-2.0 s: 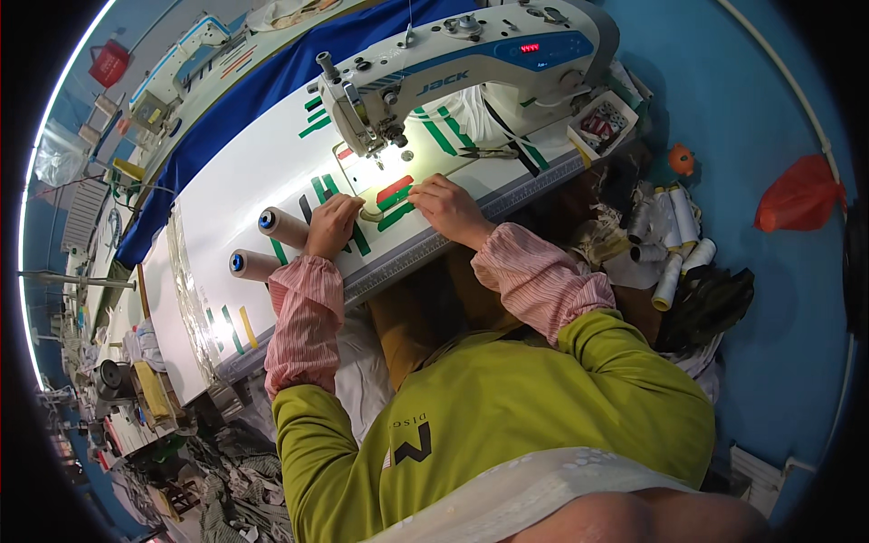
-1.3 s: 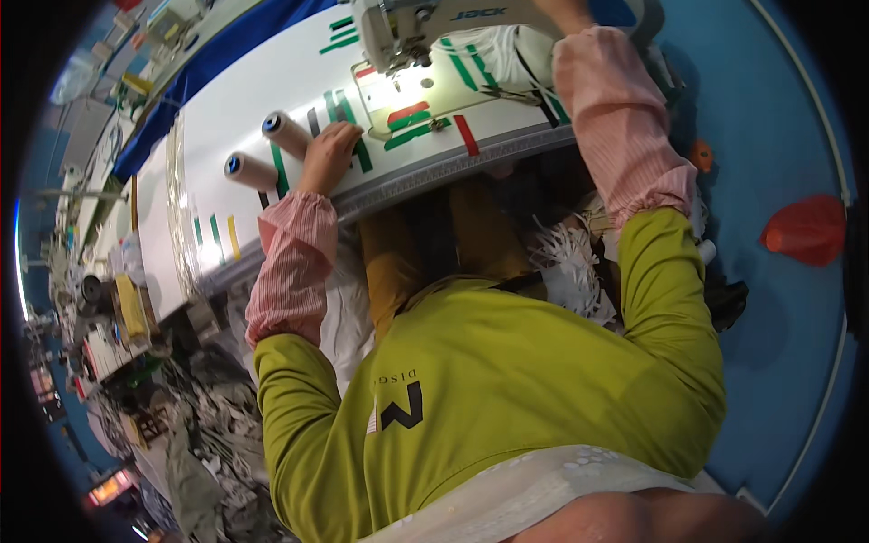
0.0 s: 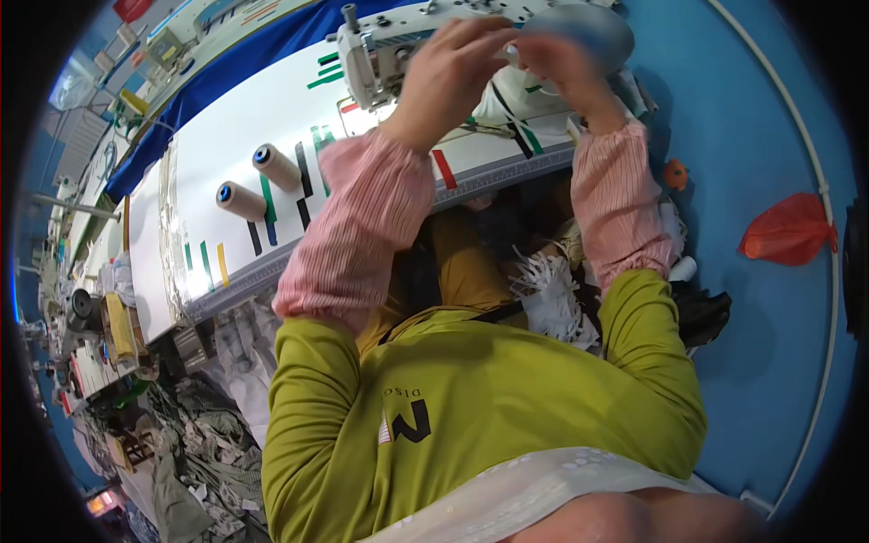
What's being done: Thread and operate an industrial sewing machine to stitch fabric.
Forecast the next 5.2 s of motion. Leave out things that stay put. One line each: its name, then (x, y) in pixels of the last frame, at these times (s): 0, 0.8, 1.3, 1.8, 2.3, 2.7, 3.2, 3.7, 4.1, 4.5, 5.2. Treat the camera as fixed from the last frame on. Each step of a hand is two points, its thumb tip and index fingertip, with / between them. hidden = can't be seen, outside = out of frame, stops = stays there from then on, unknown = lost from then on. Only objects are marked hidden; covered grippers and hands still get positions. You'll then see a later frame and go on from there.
small metal bobbin with thread: hidden hidden hidden (397, 200) (412, 188) (446, 174) (453, 187) (451, 197) (445, 200) (444, 207) (435, 225)
metal bobbin case: (419, 160) (419, 160) (419, 160) (419, 160) (419, 160) (430, 172) (445, 188) (450, 195) (450, 199) (449, 206) (440, 222)
left hand: (498, 68)/(511, 43) (506, 10)/(516, 9) (529, 44)/(532, 34) (399, 206)/(404, 194) (411, 198)/(406, 165) (422, 167)/(423, 142) (431, 189)/(437, 173) (440, 199)/(447, 186) (433, 196)/(442, 183) (434, 203)/(438, 192) (427, 221)/(435, 217)
right hand: (520, 47)/(515, 48) (543, 34)/(539, 26) (544, 51)/(542, 48) (478, 119)/(478, 114) (418, 196)/(417, 178) (452, 180)/(453, 169) (464, 191)/(463, 180) (474, 212)/(459, 198) (466, 208)/(463, 201) (473, 191)/(477, 189) (464, 209)/(449, 190)

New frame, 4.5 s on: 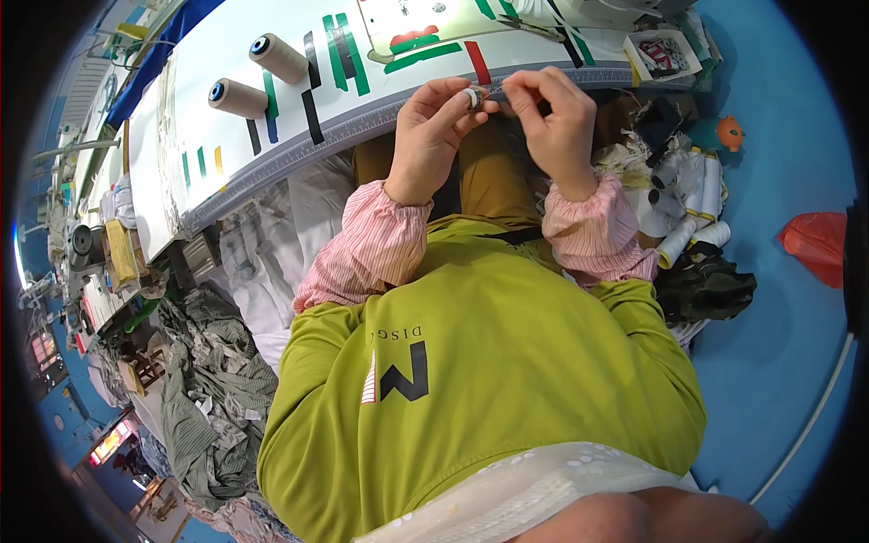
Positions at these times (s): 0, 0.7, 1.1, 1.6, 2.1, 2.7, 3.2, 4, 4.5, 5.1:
small metal bobbin with thread: (471, 99) (460, 120) (461, 125) (460, 138) hidden hidden hidden hidden hidden hidden
metal bobbin case: (478, 99) (465, 117) (466, 121) (464, 134) hidden hidden hidden hidden hidden hidden
left hand: (459, 94)/(466, 83) (450, 116)/(460, 112) (452, 121)/(460, 116) (452, 133)/(461, 125) (385, 148)/(396, 142) (380, 183)/(384, 168) (389, 177)/(393, 166) (410, 161)/(413, 155) (354, 13)/(364, 22) outside
right hand: (509, 85)/(514, 83) (495, 105)/(479, 82) (487, 117)/(486, 116) (505, 100)/(505, 97) (502, 57)/(502, 39) (495, 54)/(492, 37) (494, 55)/(494, 39) (488, 57)/(489, 41) (487, 49)/(489, 35) (485, 48)/(488, 34)

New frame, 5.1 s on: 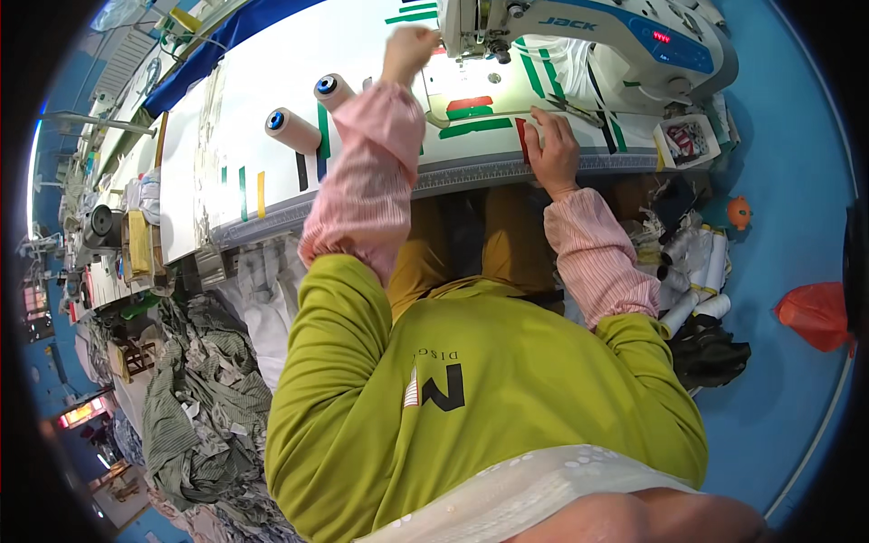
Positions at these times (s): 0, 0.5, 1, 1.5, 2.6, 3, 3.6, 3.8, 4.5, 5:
black thread snips: (574, 110) (574, 110) (574, 110) (517, 102) hidden hidden hidden hidden hidden hidden
left hand: (450, 35)/(445, 40) (491, 130)/(490, 130) (497, 111)/(499, 109) (468, 90)/(467, 90) (449, 79)/(442, 78) stops
right hand: (534, 126)/(538, 112) (483, 108)/(478, 107) (552, 115)/(554, 109) (533, 114)/(530, 101) (538, 80)/(544, 63) (536, 81)/(542, 63) (516, 74)/(523, 63) (509, 74)/(512, 65) (512, 73)/(514, 64) (486, 75)/(482, 66)

